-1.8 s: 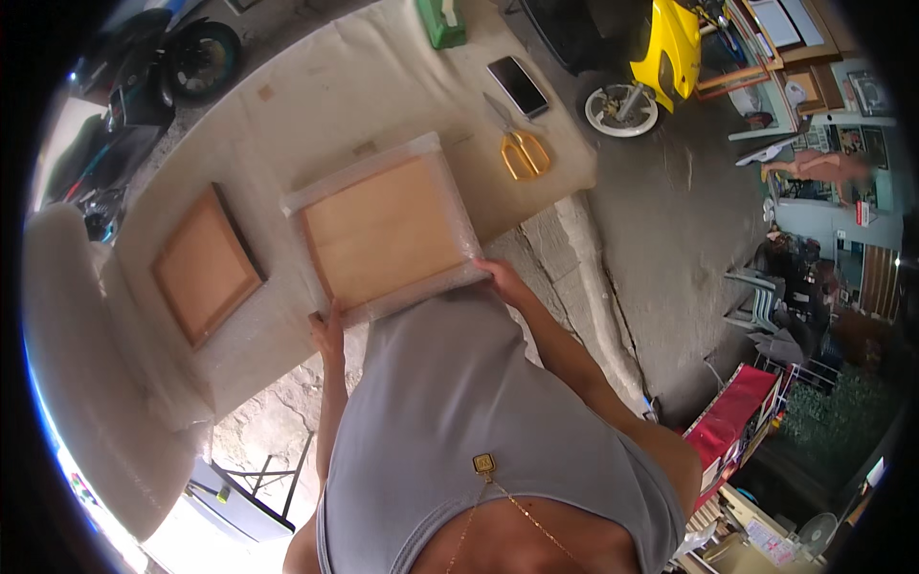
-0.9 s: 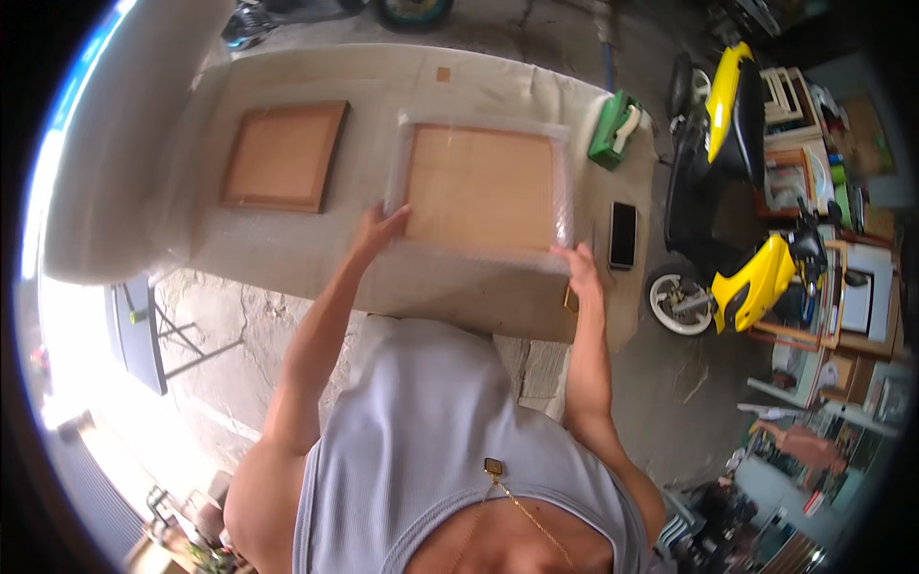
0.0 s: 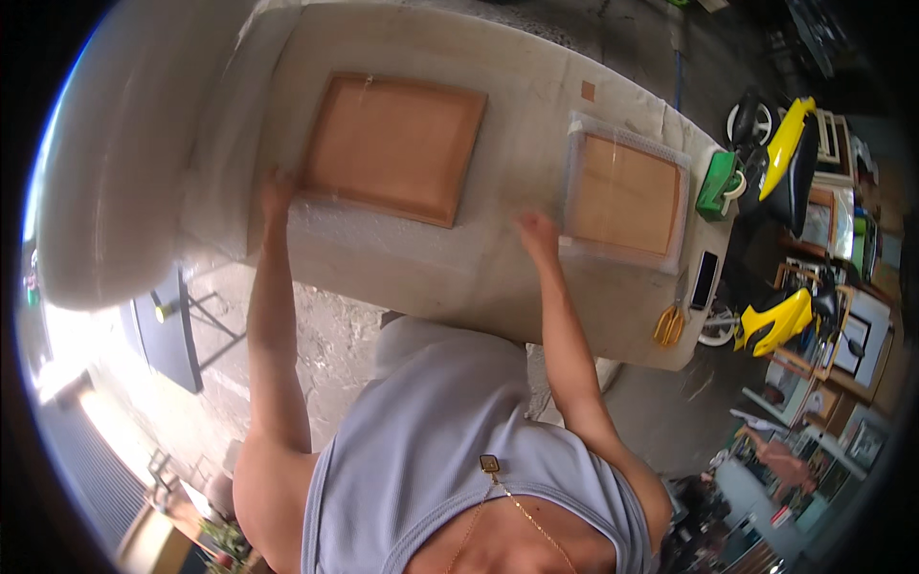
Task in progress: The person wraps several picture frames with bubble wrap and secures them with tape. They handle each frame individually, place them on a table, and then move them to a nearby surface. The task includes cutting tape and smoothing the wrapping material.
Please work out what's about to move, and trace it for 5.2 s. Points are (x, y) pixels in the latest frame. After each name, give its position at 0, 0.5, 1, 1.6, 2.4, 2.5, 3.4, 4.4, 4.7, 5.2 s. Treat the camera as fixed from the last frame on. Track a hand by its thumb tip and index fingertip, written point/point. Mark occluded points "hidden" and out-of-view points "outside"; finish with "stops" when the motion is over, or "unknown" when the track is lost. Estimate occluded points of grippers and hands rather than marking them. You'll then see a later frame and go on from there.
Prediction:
dark-edged wooden picture frame: (392, 148) (387, 143) (381, 147) (414, 220) (431, 246) (435, 246) (438, 255) (430, 244) (447, 243) (408, 244)
clear bubble wrap sheet: (373, 237) (367, 230) (361, 229) (392, 302) (398, 306) (404, 306) (422, 332) (424, 322) (432, 325) (398, 336)
left hand: (291, 172)/(280, 167) (297, 149)/(290, 143) (308, 134)/(300, 135) (347, 204)/(341, 211) (322, 259)/(321, 256) (321, 255)/(317, 249) (346, 245)/(345, 233) (360, 283)/(360, 276) (358, 276)/(355, 270) (355, 336)/(325, 313)
right hand: (515, 218)/(524, 215) (494, 174)/(506, 179) (483, 161)/(484, 168) (524, 245)/(528, 246) (395, 289)/(401, 273) (410, 278)/(424, 262) (519, 265)/(525, 272) (503, 273)/(507, 271) (489, 289)/(498, 279) (686, 204)/(705, 215)

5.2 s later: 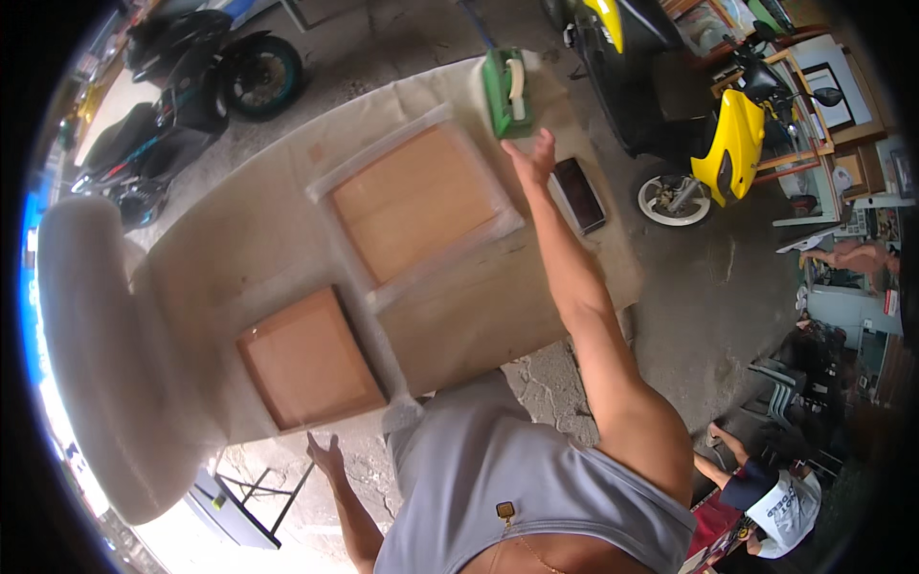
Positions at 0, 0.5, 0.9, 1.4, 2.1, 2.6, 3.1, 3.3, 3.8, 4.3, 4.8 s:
dark-edged wooden picture frame: (309, 360) (309, 360) (309, 360) (309, 360) (311, 356) (313, 350) (309, 358) (309, 357) (310, 354) (317, 341) (310, 351)
clear bubble wrap sheet: (356, 429) (356, 429) (345, 422) (343, 417) (335, 428) stops
green tape dispenser: (507, 92) (517, 69) (401, 180) (271, 351) (283, 352) stops
left hand: (335, 438)/(305, 432) (362, 443)/(336, 443) (281, 420)/(265, 425) (286, 406)/(278, 401) (283, 398)/(284, 398) (307, 406)/(304, 404) (301, 421)/(297, 415) (306, 420)/(302, 415) (311, 417)/(296, 408) (320, 417)/(320, 413) (299, 425)/(309, 429)
right hand: (507, 141)/(542, 130) (522, 84)/(552, 77) (438, 213)/(463, 183) (295, 383)/(308, 361) (304, 413)/(302, 399) (305, 417)/(300, 401) (301, 415)/(296, 410) (302, 417)/(298, 412) (300, 417)/(303, 409) (303, 413)/(304, 408) (307, 413)/(304, 410)

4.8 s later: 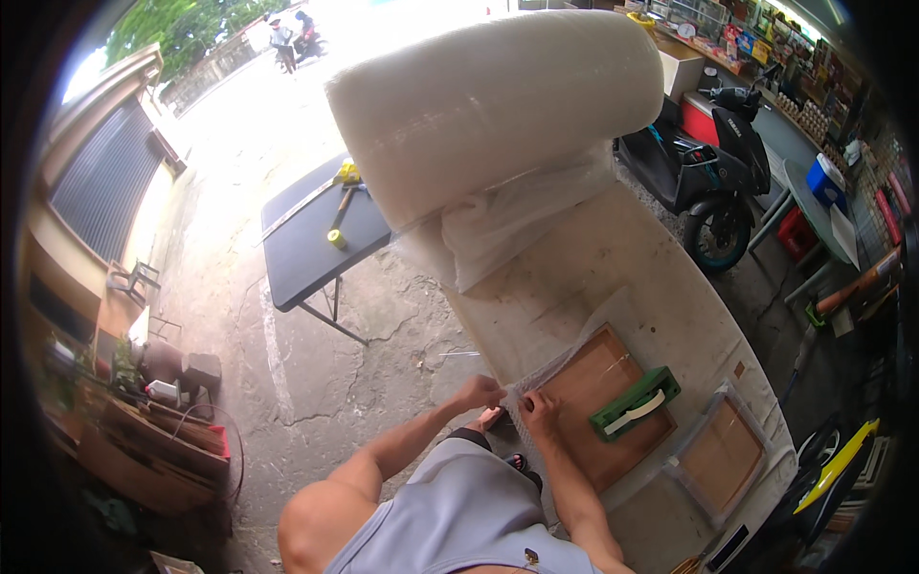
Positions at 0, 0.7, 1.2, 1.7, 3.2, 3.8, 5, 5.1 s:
clear bubble wrap sheet: (526, 442) (524, 411) (519, 401) (520, 396) (532, 416) (526, 405) (523, 413) (525, 414)
left hand: (503, 392)/(496, 400) (529, 381)/(515, 383) (522, 382)/(520, 377) (524, 376)/(524, 371) (514, 364)/(507, 365) (525, 382)/(521, 382) (516, 382)/(520, 383) (516, 382)/(520, 383)
right hand: (522, 401)/(527, 399) (523, 391)/(530, 395) (528, 392)/(531, 393) (526, 388)/(531, 392) (584, 428)/(581, 430) (535, 415)/(540, 415) (527, 387)/(530, 384) (527, 387)/(530, 384)

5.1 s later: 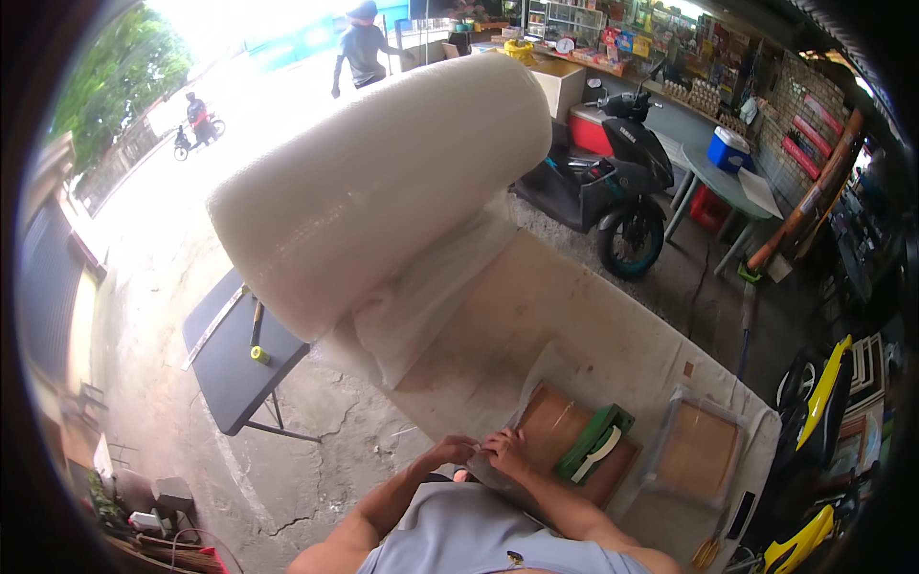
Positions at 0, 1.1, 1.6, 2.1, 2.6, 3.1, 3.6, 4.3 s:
dark-edged wooden picture frame: (573, 448) (558, 451) (569, 459) (561, 453) (568, 457) (566, 458) (553, 447) (560, 454)
clear bubble wrap sheet: (491, 476) (526, 498) (536, 508) (495, 480) (502, 483) (502, 481) (486, 480) (494, 479)
left hand: (471, 451)/(475, 450) (465, 441)/(454, 444) (537, 486)/(536, 478) (567, 518)/(573, 506) (561, 523)/(598, 501) (560, 522)/(578, 517) (567, 523)/(563, 514) (560, 529)/(578, 520)
right hand: (483, 453)/(484, 449) (477, 448)/(481, 442) (586, 514)/(599, 522) (586, 520)/(592, 525) (579, 520)/(580, 522) (566, 527)/(576, 524) (552, 549)/(569, 550) (554, 549)/(567, 542)

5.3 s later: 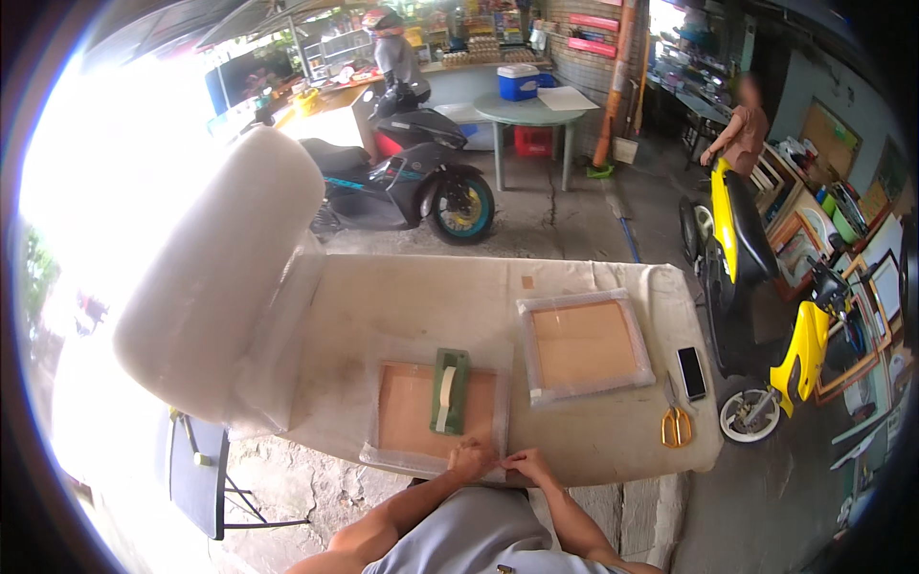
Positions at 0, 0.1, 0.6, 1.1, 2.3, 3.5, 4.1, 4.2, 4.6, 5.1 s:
dark-edged wooden picture frame: (438, 412) (438, 415) (438, 417) (437, 414) (395, 425) (420, 416) (426, 419) (423, 419) (426, 419) (442, 421)
clear bubble wrap sheet: (422, 462) (420, 466) (418, 469) (416, 465) (357, 462) (419, 469) (422, 474) (414, 472) (408, 471) (434, 477)
green tape dispenser: (449, 390) (449, 390) (449, 390) (449, 390) (449, 390) (449, 390) (449, 390) (449, 390) (432, 390) (593, 444)
small piece of tape: hidden hidden hidden hidden (469, 473) (490, 469) hidden hidden hidden hidden
left hand: (497, 464)/(492, 457) (496, 462)/(491, 454) (501, 462)/(495, 454) (500, 468)/(496, 461) (456, 471)/(453, 465) (386, 458)/(377, 445) (360, 448)/(356, 439) (358, 438)/(351, 429) (415, 359)/(414, 334) (434, 366)/(433, 356)
right hand: (503, 459)/(506, 458) (496, 449)/(500, 446) (447, 433)/(462, 428) (440, 424)/(441, 427) (461, 476)/(463, 476) (496, 459)/(500, 464) (489, 458)/(503, 463) (463, 459)/(489, 453) (405, 431)/(433, 425) (554, 451)/(582, 461)

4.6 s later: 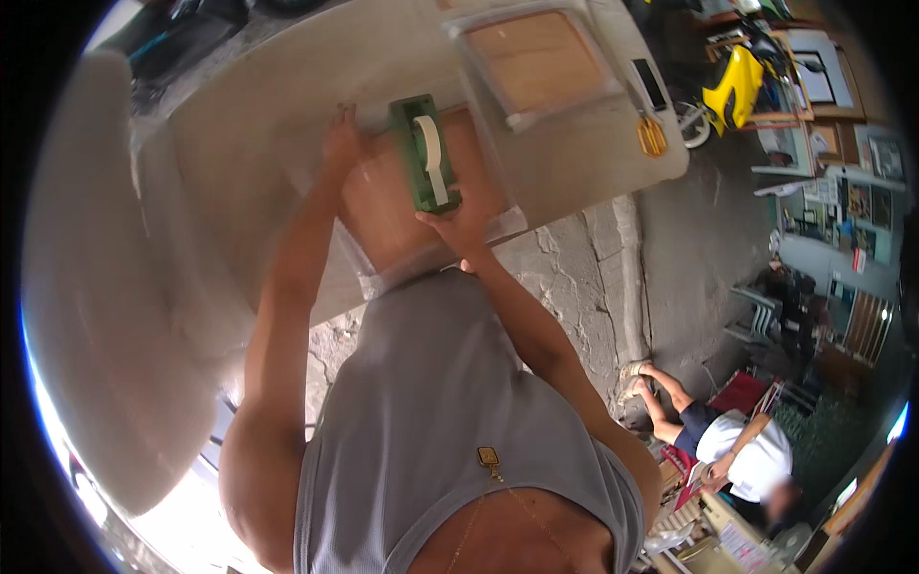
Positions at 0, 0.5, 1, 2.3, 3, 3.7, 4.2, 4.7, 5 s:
dark-edged wooden picture frame: (414, 192) (423, 186) (413, 187) (420, 227) (421, 232) (420, 226) (426, 222) (426, 210) (430, 215)
clear bubble wrap sheet: (428, 260) (448, 250) (443, 252) (391, 167) (392, 176) (387, 169) (395, 163) (400, 150) (393, 158)
green tape dispenser: (425, 154) (604, 158) (591, 157) stops
left hand: (366, 133)/(351, 107) (386, 131)/(378, 121) (358, 141)/(350, 134) (377, 322)/(377, 320) (395, 323)/(379, 316) (363, 291)/(369, 296) (369, 299)/(364, 301) (367, 290)/(364, 283) (371, 298)/(376, 290)
right hand: (424, 216)/(449, 191) (571, 173)/(599, 177) (461, 232)/(460, 247) (388, 303)/(371, 293) (385, 301)/(382, 293) (384, 301)/(382, 291) (378, 294)/(380, 287) (586, 164)/(584, 163) (600, 152)/(590, 151)

